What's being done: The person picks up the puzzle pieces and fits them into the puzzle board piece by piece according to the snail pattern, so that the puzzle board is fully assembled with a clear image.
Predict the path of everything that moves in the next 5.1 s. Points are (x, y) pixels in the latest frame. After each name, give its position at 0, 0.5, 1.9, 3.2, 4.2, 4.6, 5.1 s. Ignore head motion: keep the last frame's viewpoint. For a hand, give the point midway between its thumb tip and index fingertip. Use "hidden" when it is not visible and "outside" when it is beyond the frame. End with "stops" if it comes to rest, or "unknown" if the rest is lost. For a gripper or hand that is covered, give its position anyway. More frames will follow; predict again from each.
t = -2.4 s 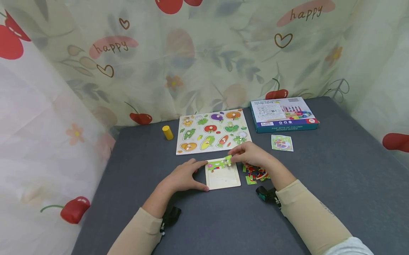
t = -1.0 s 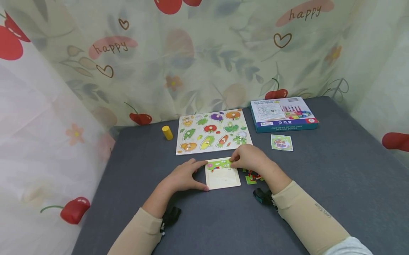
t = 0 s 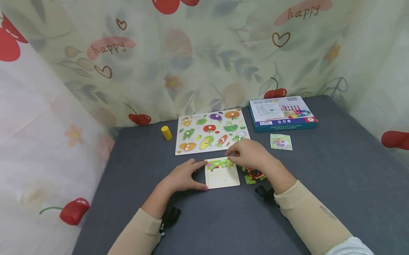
green and red edge puzzle piece: (247, 168) (247, 168) (247, 168) (245, 167) (245, 146) (239, 147) (223, 160)
right hand: (227, 157) (235, 145) (251, 157) (245, 165) (248, 148) (243, 149) (227, 161)

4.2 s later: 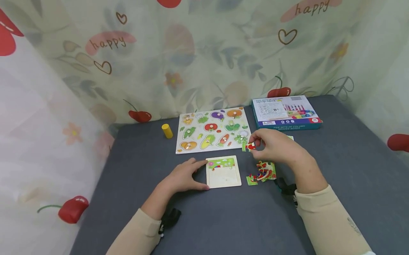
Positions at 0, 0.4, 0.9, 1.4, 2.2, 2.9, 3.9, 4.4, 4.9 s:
green and red edge puzzle piece: (248, 147) (241, 148) (224, 161) (215, 166) (215, 172) stops
right hand: (250, 149) (245, 150) (229, 162) (220, 167) (219, 172) (216, 170) (218, 168) (226, 157) (236, 149)

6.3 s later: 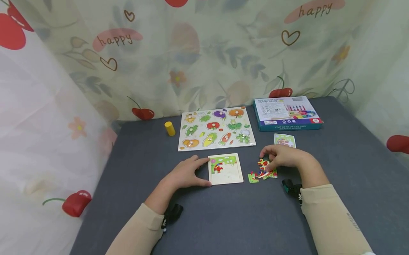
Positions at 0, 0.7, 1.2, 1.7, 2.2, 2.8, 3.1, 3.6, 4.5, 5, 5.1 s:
red and yellow striped center puzzle piece: (263, 164) (258, 156) (258, 154) (260, 144) (259, 137) (252, 137) (246, 139) (234, 148) (224, 160) (225, 166) (225, 166)
right hand: (260, 162) (257, 155) (257, 155) (261, 145) (262, 140) (256, 140) (250, 143) (238, 149) (227, 159) (226, 164) (227, 165)

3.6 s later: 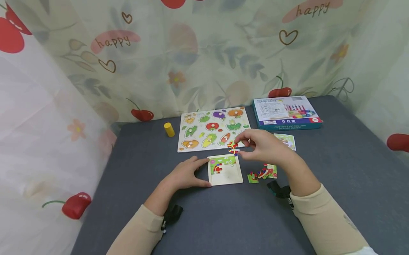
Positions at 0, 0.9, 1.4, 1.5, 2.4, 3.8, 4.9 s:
red and yellow striped center puzzle piece: (233, 148) (223, 160) (224, 166) stops
right hand: (236, 149) (226, 160) (226, 164) (226, 165) (223, 166) (226, 155) (254, 139)

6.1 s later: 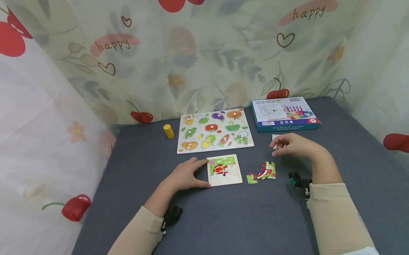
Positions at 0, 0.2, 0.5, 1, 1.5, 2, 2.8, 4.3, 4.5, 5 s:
green and white edge puzzle piece: (270, 166) (270, 166) (269, 166) (269, 166) (268, 164) (269, 161) (269, 160) (272, 142) (271, 137) (260, 135)
right hand: (269, 150) (269, 155) (269, 162) (267, 166) (267, 163) (267, 163) (270, 162) (270, 142) (269, 139) (258, 136)

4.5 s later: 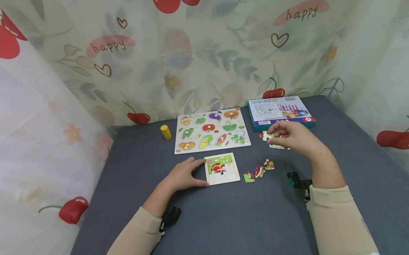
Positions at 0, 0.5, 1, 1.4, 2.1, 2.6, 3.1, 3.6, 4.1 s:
green and white edge puzzle piece: (267, 135) (257, 134) (244, 136) (237, 142) (231, 150) (229, 162) (229, 166) stops
right hand: (265, 138) (255, 134) (243, 135) (237, 141) (231, 149) (229, 159) (229, 164) stops

